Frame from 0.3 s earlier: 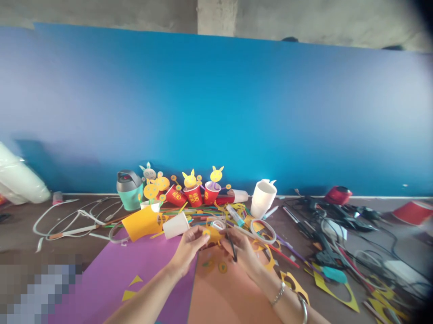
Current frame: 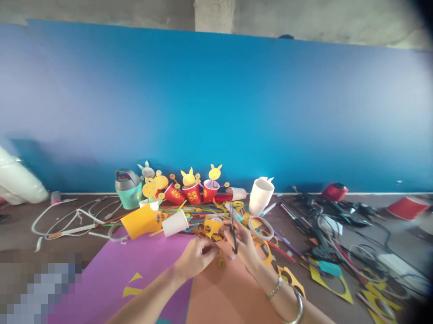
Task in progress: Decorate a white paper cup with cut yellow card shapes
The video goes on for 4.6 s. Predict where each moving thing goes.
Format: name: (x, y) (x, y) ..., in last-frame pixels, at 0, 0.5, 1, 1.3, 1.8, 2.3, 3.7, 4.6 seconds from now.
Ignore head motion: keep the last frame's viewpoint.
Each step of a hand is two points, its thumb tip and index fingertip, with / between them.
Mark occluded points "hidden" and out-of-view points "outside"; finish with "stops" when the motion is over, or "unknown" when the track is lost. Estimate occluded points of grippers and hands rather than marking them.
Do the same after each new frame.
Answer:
small yellow card cutout: (207, 241) (211, 257) (209, 261) stops
left hand: (218, 251)/(218, 258) (206, 251)/(210, 249) (198, 255)/(203, 256) (201, 263)/(205, 257) (197, 266)/(201, 266) (198, 271)/(201, 265) (200, 271)/(204, 265) (189, 230)/(194, 226)

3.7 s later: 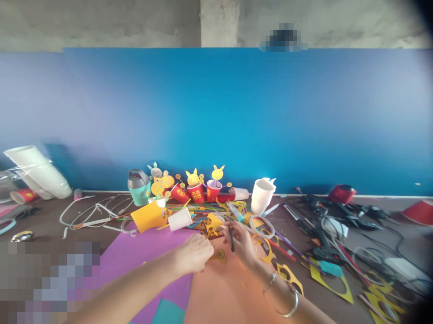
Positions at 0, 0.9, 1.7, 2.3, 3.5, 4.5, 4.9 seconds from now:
black-handled scissors: (231, 230) (235, 228) (244, 226) (238, 227) (223, 241) (237, 219) (237, 213)
square yellow card with drawn shapes: hidden hidden hidden (246, 220) (246, 220) (236, 218) (231, 216)
white pen with teal cap: hidden hidden (222, 228) (219, 226) (220, 226) (223, 238) (226, 246)
left hand: (202, 263)/(206, 258) (193, 225)/(197, 223) (197, 213)/(202, 211) (199, 262)/(213, 266) (205, 241)/(207, 245) (203, 239)/(209, 240) (209, 256)/(220, 254)
right hand: (222, 230)/(223, 227) (223, 226)/(225, 221) (233, 223)/(234, 217) (229, 224)/(231, 223) (216, 242)/(219, 241) (244, 230)/(237, 220) (242, 225)/(237, 211)

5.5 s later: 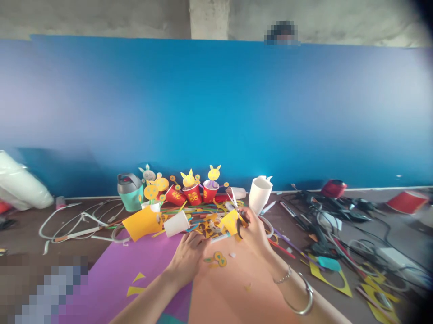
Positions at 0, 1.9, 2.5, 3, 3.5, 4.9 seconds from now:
black-handled scissors: (237, 216) hidden (224, 239) stops
square yellow card with drawn shapes: (230, 221) (225, 225) (212, 217) stops
white pen with teal cap: (219, 238) (212, 244) stops
left hand: (201, 250)/(212, 243) (223, 225)/(220, 223) (216, 222)/(216, 223) stops

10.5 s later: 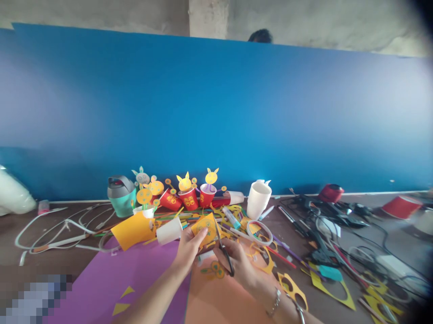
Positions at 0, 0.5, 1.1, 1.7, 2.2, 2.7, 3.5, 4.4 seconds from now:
left hand: (211, 226)/(213, 228) (210, 226)/(211, 228) (214, 232)/(211, 240) (217, 234)/(212, 242) (216, 233)/(211, 243) (213, 233)/(209, 242) (213, 230)/(210, 241) (213, 230)/(211, 236)

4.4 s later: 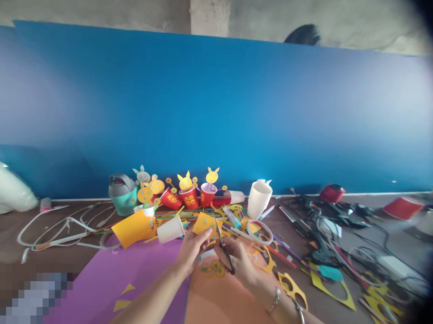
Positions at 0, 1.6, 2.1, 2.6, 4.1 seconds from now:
right hand: (211, 248)/(223, 259) (210, 249)/(213, 257) (211, 248)/(219, 259) (211, 248)/(215, 257) (211, 248)/(219, 258)

